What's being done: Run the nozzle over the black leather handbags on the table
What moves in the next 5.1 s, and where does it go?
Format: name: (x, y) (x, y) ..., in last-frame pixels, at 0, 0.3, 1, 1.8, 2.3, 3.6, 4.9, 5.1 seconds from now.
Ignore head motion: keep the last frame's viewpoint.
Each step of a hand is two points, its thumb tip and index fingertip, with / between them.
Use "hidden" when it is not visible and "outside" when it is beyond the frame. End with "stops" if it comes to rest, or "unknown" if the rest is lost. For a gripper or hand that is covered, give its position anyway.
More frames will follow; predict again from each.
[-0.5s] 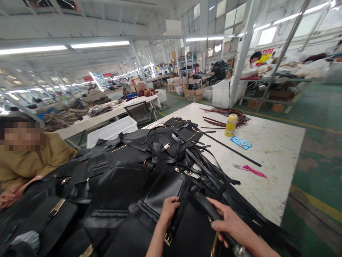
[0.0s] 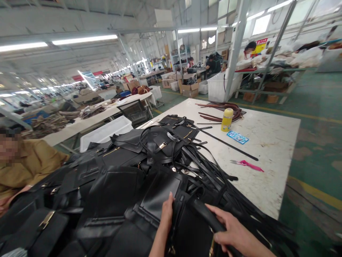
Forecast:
black nozzle with hose: (207, 216) (201, 212) (191, 203) (207, 212) (214, 220) (199, 217) (212, 208) (214, 210)
right hand: (219, 240)/(206, 206) (213, 236)/(199, 202) (198, 223)/(191, 193) (220, 239)/(209, 205) (225, 247)/(211, 208) (211, 241)/(198, 203) (220, 231)/(213, 200) (222, 234)/(214, 201)

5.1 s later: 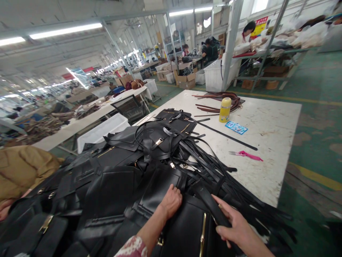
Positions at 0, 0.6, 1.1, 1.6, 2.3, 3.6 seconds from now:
black nozzle with hose: (212, 206) (208, 212) (196, 215) (190, 209) (185, 200) (204, 204)
black leather handbag with gold zipper: (184, 230) (178, 224) (178, 230) (179, 229) (178, 234) (177, 225)
left hand: (181, 197)/(180, 202) (166, 191)/(168, 191) (171, 200)/(174, 197) (167, 204)/(165, 195) (168, 206)/(163, 198) (203, 239)/(192, 214)
right hand: (220, 230)/(212, 196) (217, 238)/(208, 201) (208, 241)/(195, 202) (196, 235)/(186, 197) (191, 222)/(186, 191) (213, 226)/(201, 195)

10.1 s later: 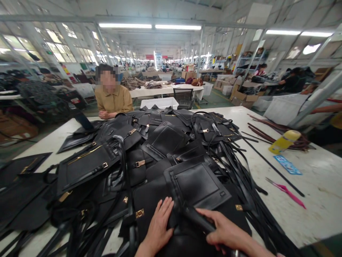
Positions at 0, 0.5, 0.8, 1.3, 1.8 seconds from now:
black nozzle with hose: (198, 219) (190, 201) (205, 218) (205, 200) (209, 196)
left hand: (164, 227)/(174, 203) (166, 226)/(173, 203) (170, 225)/(175, 209) (171, 221)/(178, 210) unknown
right hand: (211, 242)/(195, 208) (198, 220)/(191, 192) (222, 241)/(203, 206) (214, 217)/(204, 191) (221, 216)/(209, 188)

